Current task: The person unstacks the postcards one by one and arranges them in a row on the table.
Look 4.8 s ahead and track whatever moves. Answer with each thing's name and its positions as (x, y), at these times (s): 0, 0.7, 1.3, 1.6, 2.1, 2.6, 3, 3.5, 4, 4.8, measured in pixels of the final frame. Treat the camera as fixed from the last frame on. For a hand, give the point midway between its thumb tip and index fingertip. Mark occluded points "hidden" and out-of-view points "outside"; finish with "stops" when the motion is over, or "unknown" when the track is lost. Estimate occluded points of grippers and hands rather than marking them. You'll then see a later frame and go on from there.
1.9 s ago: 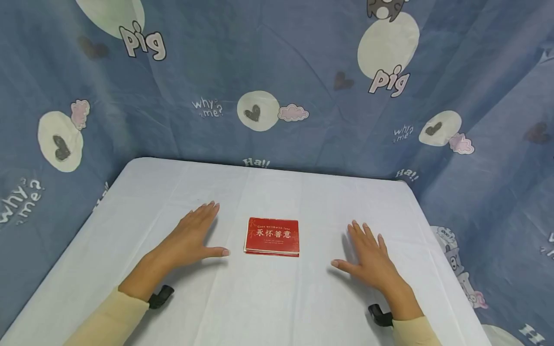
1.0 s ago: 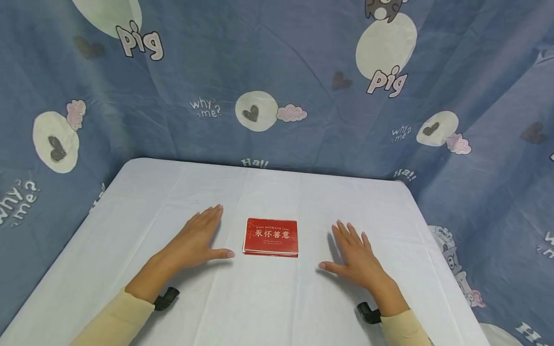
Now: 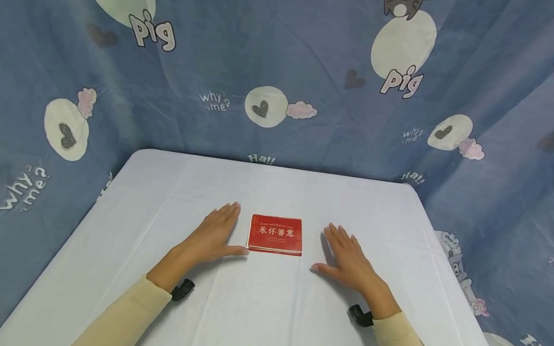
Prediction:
left hand: (235, 229) (240, 231) (243, 232) (244, 232) (250, 233) (254, 233) stops
right hand: (311, 247) (298, 246) unknown

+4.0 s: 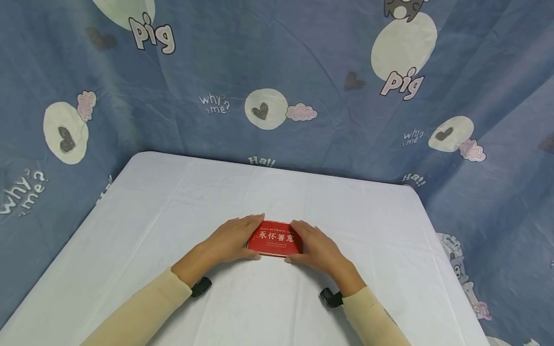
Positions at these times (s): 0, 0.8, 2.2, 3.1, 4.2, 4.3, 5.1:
red postcard with Chinese text: (274, 238) (274, 239) (274, 236) (274, 229) (271, 220) stops
right hand: (279, 241) (279, 242) (279, 238) (279, 231) (277, 221) stops

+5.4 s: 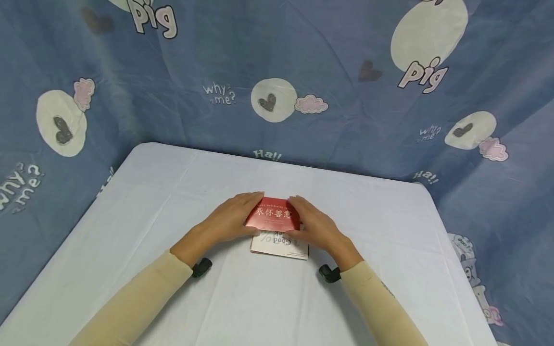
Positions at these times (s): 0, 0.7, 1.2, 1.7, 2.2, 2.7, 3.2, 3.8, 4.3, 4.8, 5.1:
red postcard with Chinese text: (273, 214) (270, 211) (268, 209) (266, 203) (263, 200) (261, 198) (258, 196) (254, 192) (250, 190) (248, 186) (245, 184)
right hand: (278, 217) (276, 214) (274, 211) (272, 205) (268, 203) (266, 201) (262, 198) (258, 194) (254, 192) (252, 188) (249, 186)

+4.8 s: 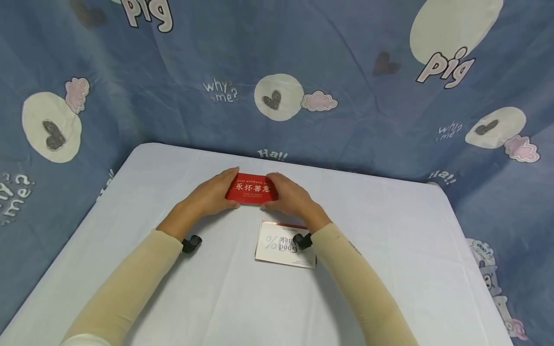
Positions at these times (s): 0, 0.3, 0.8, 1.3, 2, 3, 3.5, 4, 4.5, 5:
red postcard with Chinese text: (252, 189) (249, 187) (245, 183) (240, 181) stops
left hand: (230, 186) (228, 183) (225, 180) (221, 179) (219, 177) (219, 176) (231, 178) (247, 187) (253, 200) (260, 219)
right hand: (256, 191) (253, 189) (249, 186) (245, 184) (242, 181) (244, 180) (254, 182) (256, 192) (263, 205) (274, 226)

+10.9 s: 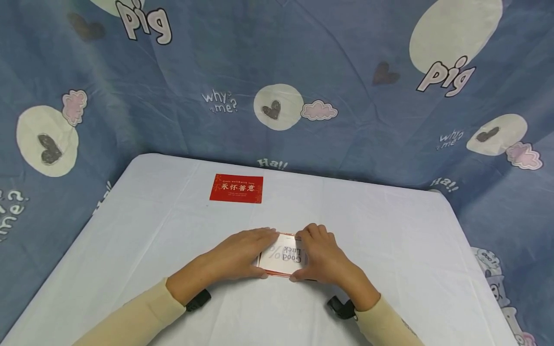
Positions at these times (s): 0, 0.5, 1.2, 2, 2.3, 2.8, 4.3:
white Good Luck postcard: (286, 254) (286, 253) (288, 245) (293, 222) (294, 214) (295, 205) (294, 193)
left hand: (264, 254) (266, 251) (265, 241) (272, 221) (275, 212) (278, 203) (278, 190)
right hand: (285, 257) (285, 257) (293, 247) (303, 225) (305, 217) (304, 207) (301, 194)

